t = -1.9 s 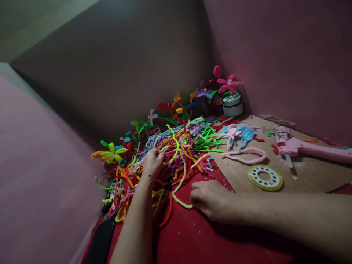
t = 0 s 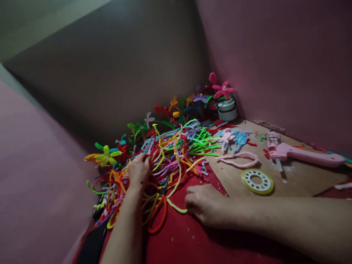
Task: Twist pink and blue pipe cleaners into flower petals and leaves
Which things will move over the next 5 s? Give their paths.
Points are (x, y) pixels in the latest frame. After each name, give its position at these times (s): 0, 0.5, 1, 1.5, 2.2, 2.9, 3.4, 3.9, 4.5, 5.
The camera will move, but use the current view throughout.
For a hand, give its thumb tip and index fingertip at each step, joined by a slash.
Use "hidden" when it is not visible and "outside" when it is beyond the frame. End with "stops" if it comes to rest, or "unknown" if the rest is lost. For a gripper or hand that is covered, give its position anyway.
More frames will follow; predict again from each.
pink pipe cleaner: hidden hidden hidden hidden hidden hidden hidden (111, 167) (117, 166) (130, 176)
left hand: (149, 156)/(151, 157) (167, 161)/(165, 158) (172, 171)/(173, 170) (153, 155)/(145, 144) (157, 173)/(162, 171) (139, 175)/(138, 175) (119, 171)/(121, 173) (108, 170)/(112, 172) (99, 174)/(103, 168) (115, 186)/(104, 181)
right hand: (192, 208)/(191, 212) (193, 207)/(193, 213) (180, 187)/(171, 192) (177, 174)/(169, 170) (167, 150)/(164, 148) (172, 156)/(165, 154) (172, 153)/(165, 151) (170, 157)/(163, 157) (146, 187)/(137, 179) (148, 164)/(148, 168)

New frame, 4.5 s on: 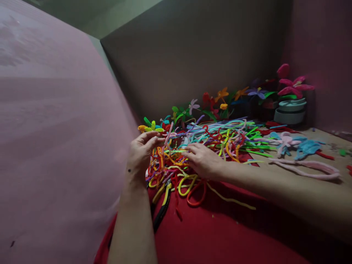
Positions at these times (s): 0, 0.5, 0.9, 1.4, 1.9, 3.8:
pink pipe cleaner: (168, 137) (168, 151) (167, 162) (154, 151) (132, 148) (223, 153)
left hand: (159, 138)/(159, 135) (157, 155)/(148, 148) (163, 162)/(162, 157) (145, 142)/(146, 148) (116, 139)/(124, 146) (206, 159)/(203, 162)
right hand: (190, 162)/(182, 153) (188, 145)/(186, 148) (188, 144)/(186, 147) (188, 146)/(186, 149) (169, 155)/(166, 142) unknown

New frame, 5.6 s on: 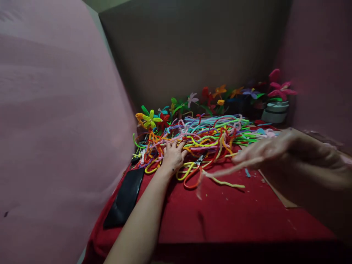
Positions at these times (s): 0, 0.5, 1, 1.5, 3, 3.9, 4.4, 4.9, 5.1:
pink pipe cleaner: hidden hidden hidden hidden (272, 124) (276, 135) (175, 111) (153, 147) (153, 147)
pale peach pipe cleaner: (225, 172) (267, 147) (268, 145) hidden hidden hidden hidden hidden hidden
left hand: (186, 150)/(185, 142) (249, 162)/(246, 148) (250, 152)/(246, 160) unknown
right hand: (260, 157)/(261, 160) (297, 138)/(294, 140) (289, 127)/(292, 131) (226, 149)/(220, 151) (280, 106)/(280, 105) (273, 122)/(277, 120) (213, 138)/(211, 135) (217, 151)/(208, 149) (216, 154)/(209, 154)

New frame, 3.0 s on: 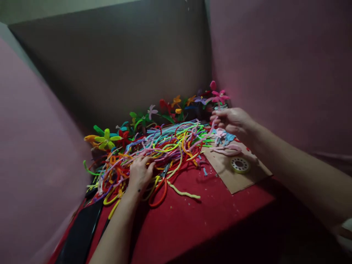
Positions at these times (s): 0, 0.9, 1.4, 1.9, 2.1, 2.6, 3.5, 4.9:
pink pipe cleaner: (212, 128) (215, 137) (123, 132) (108, 174) (108, 174) (108, 174) hidden hidden
left hand: (154, 162)/(154, 161) (148, 157)/(150, 155) (135, 156)/(137, 159) (164, 158)/(165, 156) (163, 151)/(163, 153) unknown
right hand: (216, 113)/(214, 112) (214, 126)/(215, 125) (168, 150)/(165, 148) (180, 160)/(173, 159) (179, 162)/(175, 163) (179, 164)/(174, 164) (179, 165)/(175, 166) (177, 169)/(175, 172)

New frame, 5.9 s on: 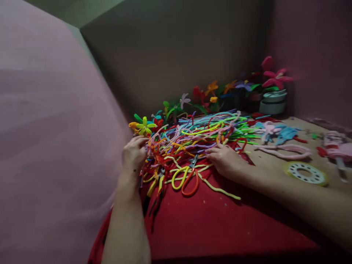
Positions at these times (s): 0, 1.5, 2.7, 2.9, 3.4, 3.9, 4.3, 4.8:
left hand: (146, 145)/(152, 140) (203, 179)/(206, 173) (205, 185)/(210, 179) (210, 189)/(214, 184) (208, 189)/(214, 182) (207, 187)/(214, 184) (201, 135)/(203, 137) (198, 126)/(199, 127)
right hand: (212, 159)/(208, 162) (209, 170)/(205, 167) (209, 166)/(204, 168) (208, 170)/(202, 171) (207, 171)/(204, 173) (209, 168)/(204, 170) (214, 156)/(206, 152) (208, 172)/(207, 170)

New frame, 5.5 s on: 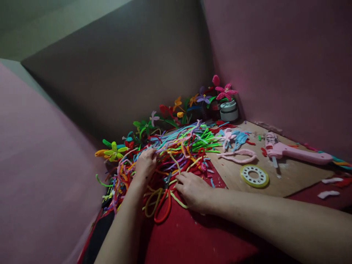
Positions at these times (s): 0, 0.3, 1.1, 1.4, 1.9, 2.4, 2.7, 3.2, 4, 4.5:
scissors with red and yellow handles: (159, 201) (159, 201) (159, 201) (159, 201) (159, 201) (159, 201) (159, 201) (167, 199) (140, 203) (170, 218)
pale yellow pipe cleaner: (177, 199) (177, 199) (177, 199) (177, 199) (177, 199) (177, 199) (177, 199) (164, 193) (168, 164) (170, 144)
left hand: (158, 153)/(159, 156) (153, 150)/(155, 151) (134, 174)/(120, 170) (127, 173)/(129, 167) (146, 174)/(145, 168) (146, 175)/(146, 173) (143, 175)/(143, 172) (167, 195)/(165, 189) (149, 201)/(151, 193) (172, 217)/(178, 205)
right hand: (181, 195)/(180, 191) (178, 196)/(179, 192) (181, 189)/(182, 187) (182, 187)/(184, 188) (182, 184)/(184, 187) (183, 182)/(185, 185) (183, 181)/(186, 184) (182, 182)/(185, 183) (191, 146)/(192, 148) (189, 145)/(193, 147)

